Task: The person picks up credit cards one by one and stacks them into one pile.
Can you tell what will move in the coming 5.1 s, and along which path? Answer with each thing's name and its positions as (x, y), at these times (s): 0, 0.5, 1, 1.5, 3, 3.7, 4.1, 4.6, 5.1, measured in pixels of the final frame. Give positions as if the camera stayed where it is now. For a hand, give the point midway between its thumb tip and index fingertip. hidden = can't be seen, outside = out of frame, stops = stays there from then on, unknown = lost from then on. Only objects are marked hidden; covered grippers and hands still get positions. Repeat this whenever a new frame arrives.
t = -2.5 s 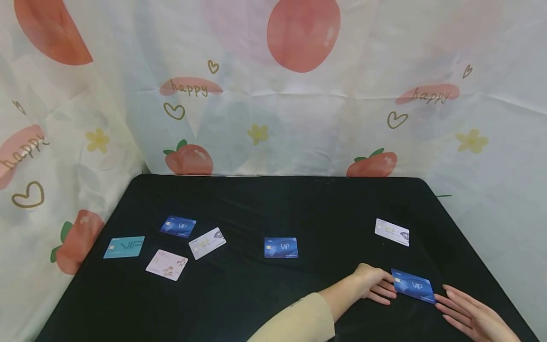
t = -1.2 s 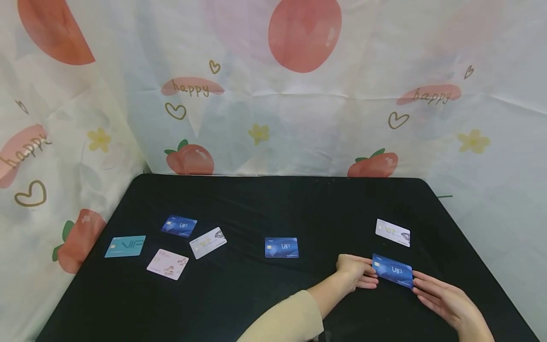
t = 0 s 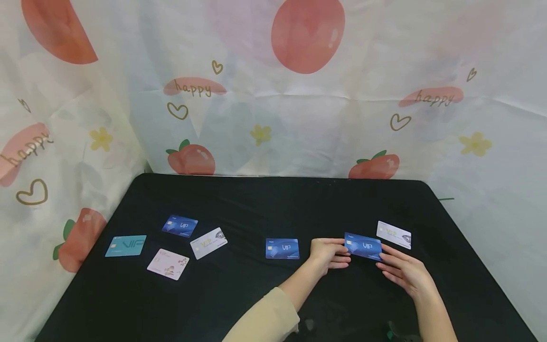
blue VIP card: (363, 247) (347, 237) (327, 234) (313, 236) (283, 246) stops
left hand: (355, 243) (340, 235) (321, 232) (307, 234) (278, 247) stops
right hand: (390, 248) (374, 238) (354, 234) (340, 237) (309, 247) (308, 248) stops

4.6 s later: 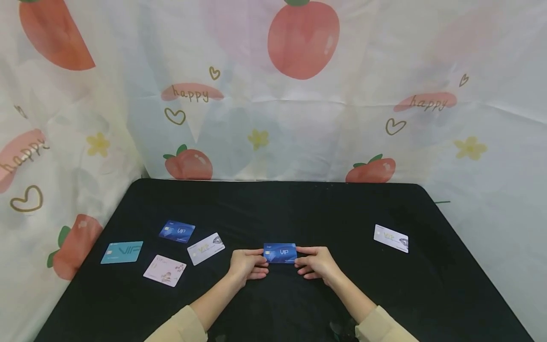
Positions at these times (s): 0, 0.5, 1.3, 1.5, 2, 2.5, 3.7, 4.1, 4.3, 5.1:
left hand: (274, 254) (275, 254) (276, 255) (276, 255) (276, 255) (276, 255) (274, 252) (281, 245) (295, 238) (338, 233)
right hand: (305, 254) (304, 254) (304, 255) (304, 255) (304, 254) (304, 255) (311, 254) (329, 252) (348, 246) (395, 241)

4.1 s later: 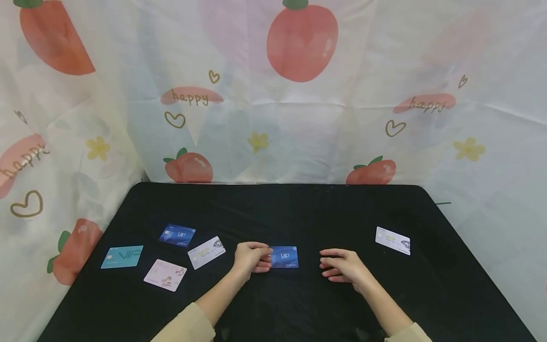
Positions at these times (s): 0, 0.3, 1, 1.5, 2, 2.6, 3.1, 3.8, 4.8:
left hand: (281, 247) (296, 241) (339, 235) (360, 238) (366, 231) (376, 227) (383, 229) (379, 232) (382, 237)
right hand: (331, 254) (349, 249) (396, 243) (418, 244) (425, 242) (427, 242) (426, 241) (427, 245) (425, 247)

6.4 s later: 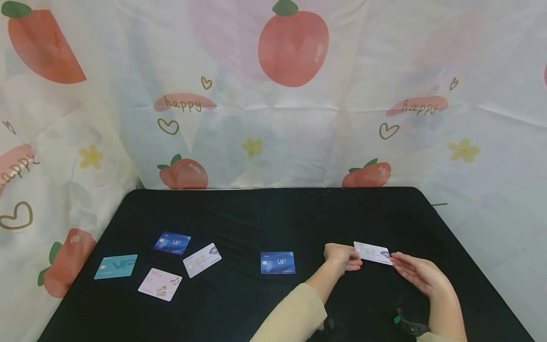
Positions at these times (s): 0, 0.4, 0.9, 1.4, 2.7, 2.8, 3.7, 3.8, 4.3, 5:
white VIP card: (373, 253) (370, 252) (362, 250) (355, 245) (313, 242) (309, 241) (289, 249) (285, 250) (279, 257) (279, 260)
left hand: (367, 251) (363, 250) (356, 248) (348, 244) (308, 242) (304, 242) (283, 250) (280, 252) (274, 259) (273, 262)
right hand: (404, 254) (397, 253) (388, 251) (380, 248) (340, 243) (335, 243) (314, 249) (311, 251) (305, 257) (304, 260)

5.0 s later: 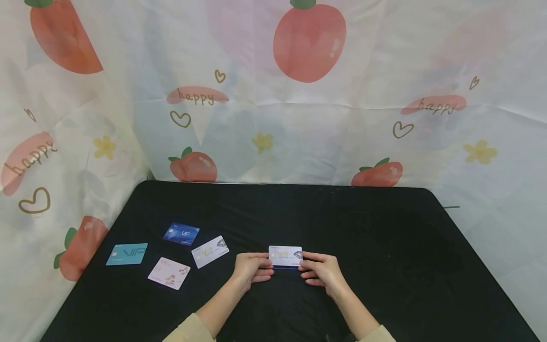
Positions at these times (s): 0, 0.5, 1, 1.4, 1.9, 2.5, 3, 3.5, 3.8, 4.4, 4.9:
left hand: (280, 257) (279, 257) (278, 258) (279, 259) (279, 258) (279, 258) (279, 258) (262, 247) (241, 244) (209, 250) (200, 254)
right hand: (311, 257) (309, 257) (307, 259) (308, 259) (308, 258) (308, 259) (309, 259) (306, 247) (293, 238) (266, 230) (248, 234)

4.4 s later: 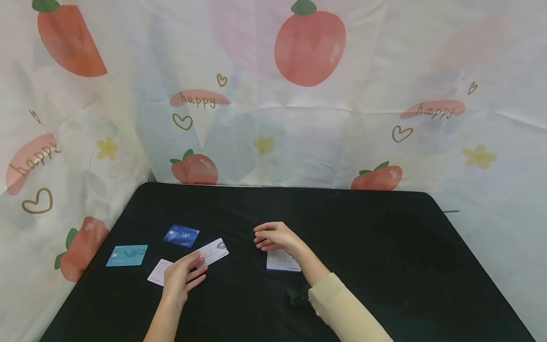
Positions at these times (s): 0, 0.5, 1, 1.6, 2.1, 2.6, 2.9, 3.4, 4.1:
left hand: (209, 252) (200, 255) (197, 258) (200, 258) (198, 259) (201, 261) (205, 261) (208, 261) (216, 256)
right hand: (266, 232) (248, 236) (241, 240) (238, 243) (238, 246) (238, 250) (239, 249) (240, 248) (246, 245)

